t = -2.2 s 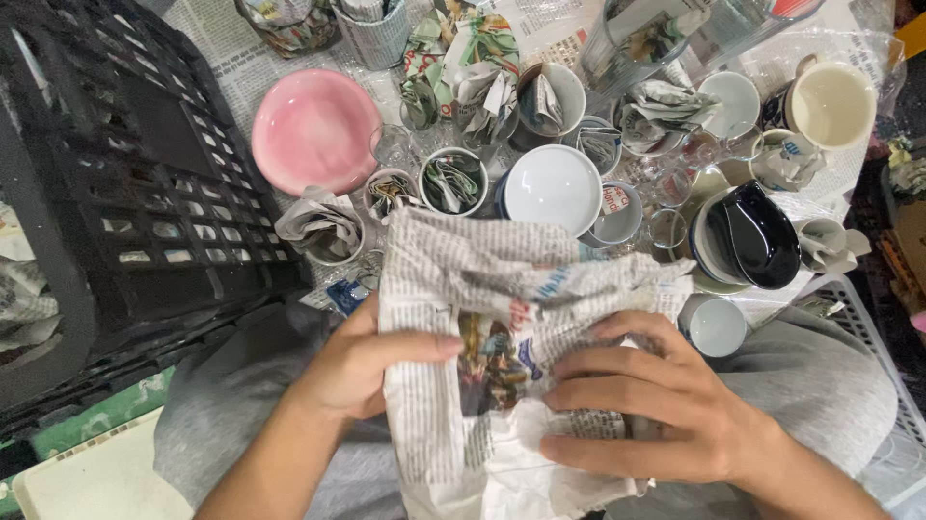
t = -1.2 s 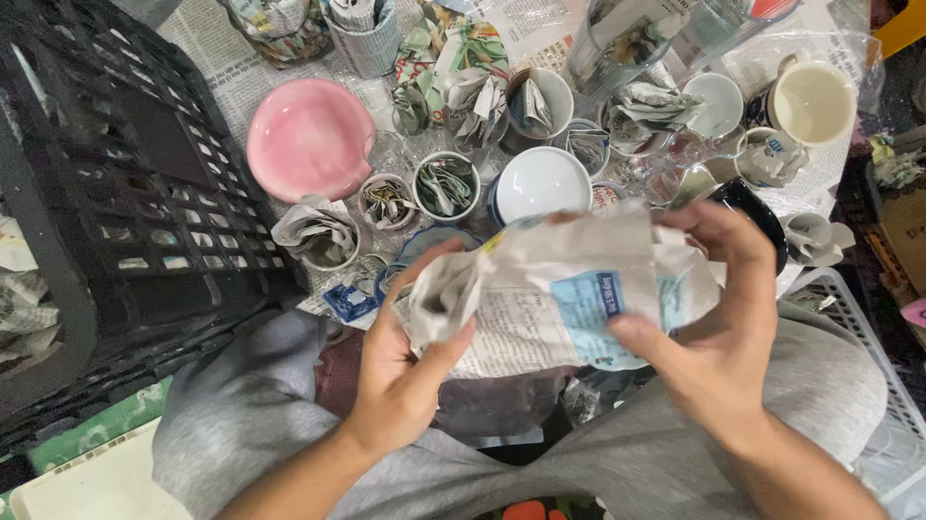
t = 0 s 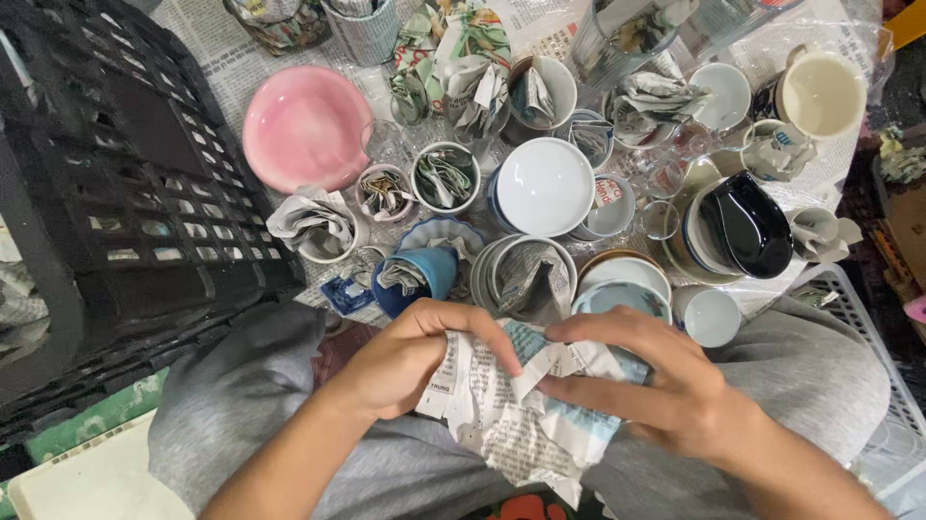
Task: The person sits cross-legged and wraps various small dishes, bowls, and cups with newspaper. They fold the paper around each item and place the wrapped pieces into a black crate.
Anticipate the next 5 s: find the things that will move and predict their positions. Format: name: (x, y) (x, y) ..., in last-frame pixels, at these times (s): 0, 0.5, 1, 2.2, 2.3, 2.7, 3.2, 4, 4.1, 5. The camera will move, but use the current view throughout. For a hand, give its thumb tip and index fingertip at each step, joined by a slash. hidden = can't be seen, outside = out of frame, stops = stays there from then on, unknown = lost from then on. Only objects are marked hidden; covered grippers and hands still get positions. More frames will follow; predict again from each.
newspaper sheet with photo and blue patch: (528, 397) (522, 354) (536, 377) (525, 363) (521, 362) (582, 341) outside (879, 67) (872, 95) (694, 162)
left hand: (485, 350)/(515, 353) (482, 344)/(466, 271) (501, 387)/(541, 344) (507, 371)/(514, 340) (503, 372)/(510, 331) (507, 374)/(503, 325) (467, 316)/(475, 299) (465, 295)/(472, 278) (465, 295)/(472, 278) (478, 291)/(483, 273)
right hand: (582, 408)/(554, 378) (618, 379)/(604, 273) (599, 366)/(574, 346) (595, 372)/(571, 336) (590, 375)/(571, 338) (651, 340)/(632, 310) outside (890, 124)/(908, 98) (880, 153)/(908, 142) (728, 173)/(746, 162)

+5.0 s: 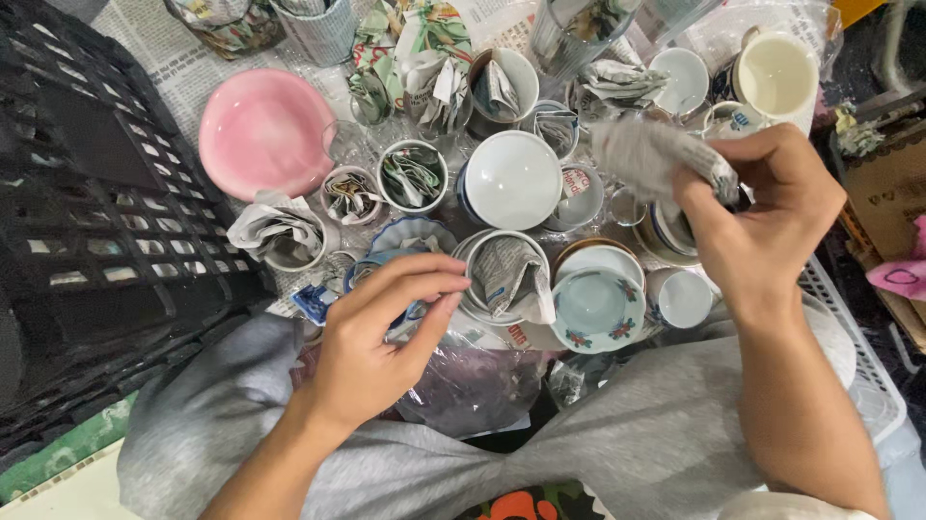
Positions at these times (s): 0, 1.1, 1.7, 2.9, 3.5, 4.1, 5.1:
newspaper sheet with photo and blue patch: (663, 159) (582, 188) (596, 190) hidden (614, 205) stops
newspaper sheet with large blue headline: (302, 6) (302, 6) (302, 6) outside (241, 38) (521, 376) (559, 428)
left hand: (454, 300)/(458, 281) (462, 306)/(467, 282) (456, 297)/(460, 275) (379, 258)/(378, 236) (333, 233)/(329, 176) (489, 429)/(493, 344) (507, 465)/(512, 348)
right hand: (697, 168)/(713, 157) (584, 186)/(593, 153) (576, 207)/(594, 154) outside (360, 11)/outside (598, 400)/(568, 281) (576, 442)/(557, 376)

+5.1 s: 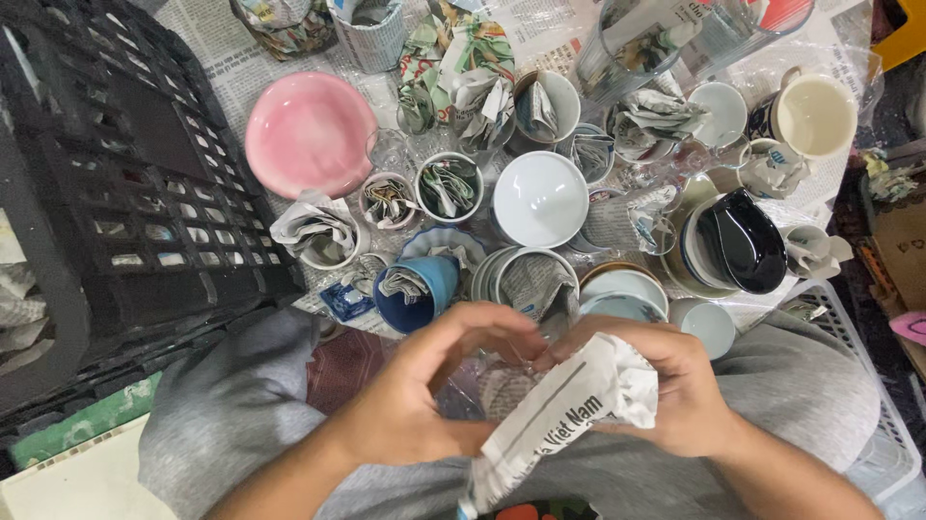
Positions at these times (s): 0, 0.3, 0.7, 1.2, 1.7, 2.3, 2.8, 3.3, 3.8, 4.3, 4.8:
newspaper sheet with large blue headline: (564, 404) (551, 379) (518, 376) (520, 371) (528, 369) (518, 394) (516, 392) (451, 417) (416, 391) (421, 375) (431, 375)
slim clear glass: hidden hidden hidden hidden hidden (518, 355) (590, 306) (336, 60) (387, 89) (383, 102) (387, 92)
left hand: (511, 438)/(524, 326) (528, 410)/(539, 329) (501, 388)/(502, 330) (444, 317)/(483, 297) (476, 383)/(481, 261) (466, 344)/(494, 311) (451, 333)/(484, 272) (452, 347)/(458, 301) (450, 336)/(455, 317) (422, 318)/(449, 297) (423, 293)/(410, 250)
right hand: (578, 427)/(564, 363) (577, 410)/(592, 307) (585, 417)/(589, 397) (593, 403)/(608, 407) (607, 411)/(627, 406) (554, 392)/(551, 342) (642, 332)/(630, 328) (357, 34)/(362, 12) (368, 62)/(385, 51) (364, 84)/(378, 65) (459, 384)/(435, 131)

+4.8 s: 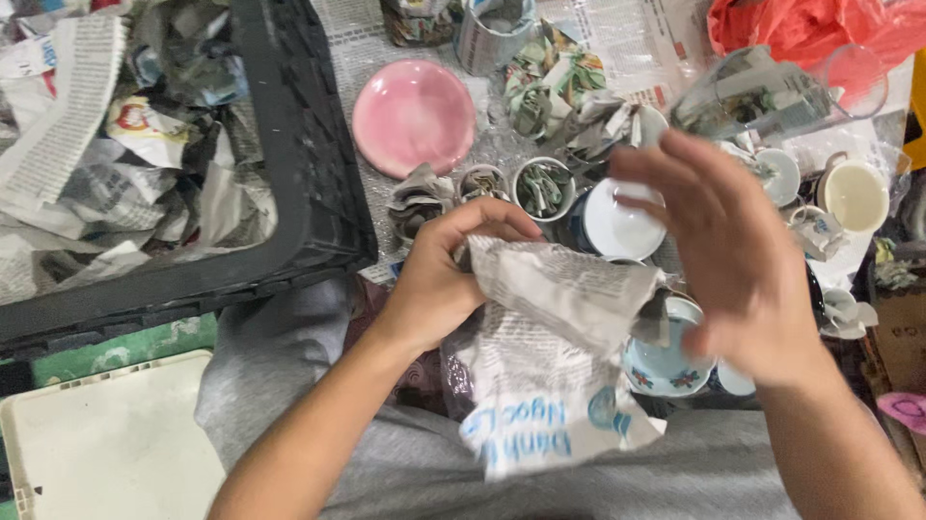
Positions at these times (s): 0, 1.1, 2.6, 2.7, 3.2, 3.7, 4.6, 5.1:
newspaper sheet with large blue headline: (553, 347) (621, 385) (626, 376) (619, 382) (633, 428) (633, 422) (598, 368) (610, 385)
left hand: (537, 276)/(533, 235) (544, 332)/(574, 347) (602, 383)/(633, 343) (593, 365)/(627, 332) (521, 497)/(622, 453) (600, 407)/(575, 434) (602, 397)/(612, 393) (614, 422)/(634, 402)
right hand: (658, 338)/(659, 126) (704, 366)/(684, 370) (658, 387)/(665, 333) (661, 400)/(663, 358) (686, 439)/(676, 439) (666, 409)/(658, 346) (597, 416)/(637, 373) (626, 405)/(641, 369)

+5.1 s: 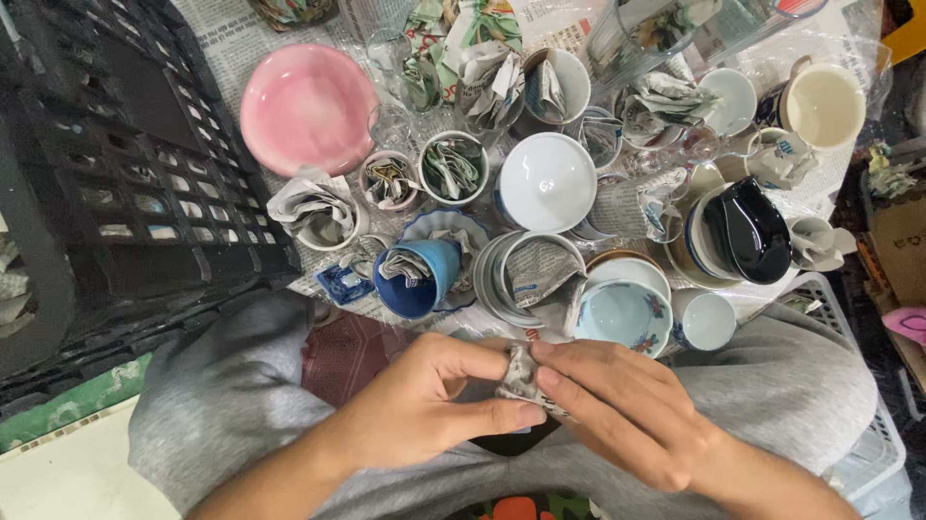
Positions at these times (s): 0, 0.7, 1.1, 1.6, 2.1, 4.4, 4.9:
newspaper sheet with large blue headline: (527, 383) (571, 373) (561, 394) (511, 304) (358, 101) hidden (391, 54)
cup wrapped in pale blue newspaper: (375, 16) (375, 16) (375, 16) (375, 16) (375, 16) outside (499, 288)
left hand: (530, 425)/(555, 396) (527, 378)/(542, 333) (507, 375)/(519, 360) (476, 309)/(495, 284) (355, 194)/(375, 151) (365, 211)/(371, 144) (501, 356)/(472, 257)
right hand: (553, 397)/(550, 363) (565, 378)/(563, 344) (553, 398)/(549, 358) (521, 321)/(517, 282) (428, 105)/(401, 94) (500, 40)/(508, 29) (549, 355)/(547, 283)

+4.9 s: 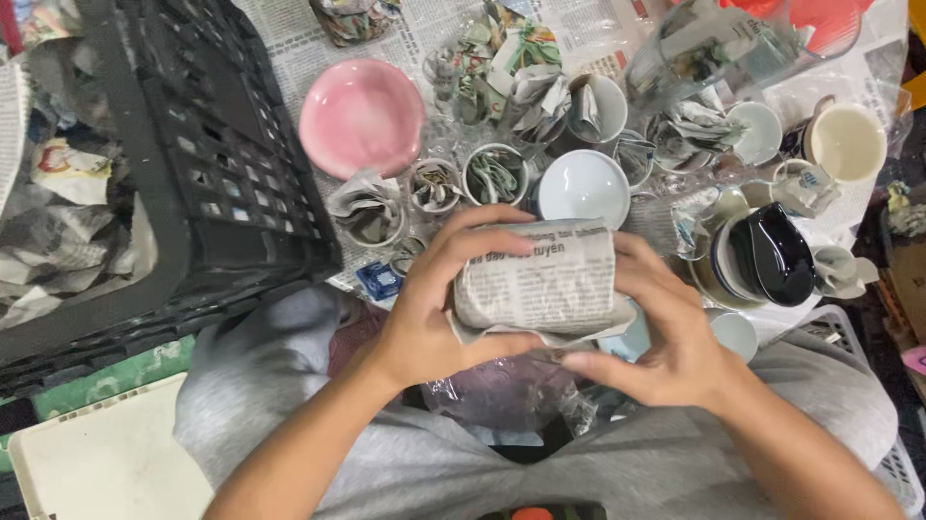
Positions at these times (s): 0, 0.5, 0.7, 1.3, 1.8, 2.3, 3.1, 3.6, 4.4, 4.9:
cup wrapped in pale blue newspaper: (538, 282) (543, 336) (556, 350) (538, 337) (511, 286) (507, 279) (527, 308) (535, 322) (539, 335) (531, 339)
left hand: (535, 347)/(520, 247) (513, 340)/(548, 223) (503, 328)/(575, 245) (521, 379)/(538, 263) (470, 302)/(489, 206) (443, 277)/(480, 199) (471, 287)/(512, 231) (487, 284)/(524, 246) (469, 272)/(530, 244) (484, 281)/(523, 261)
right hand: (579, 352)/(583, 282) (590, 428)/(586, 400) (596, 439)/(582, 412) (566, 443)/(602, 403) (638, 371)/(653, 357) (662, 336)/(685, 311) (690, 312)/(691, 294) (626, 374)/(650, 354) (662, 333)/(693, 314) (678, 271)/(668, 261)

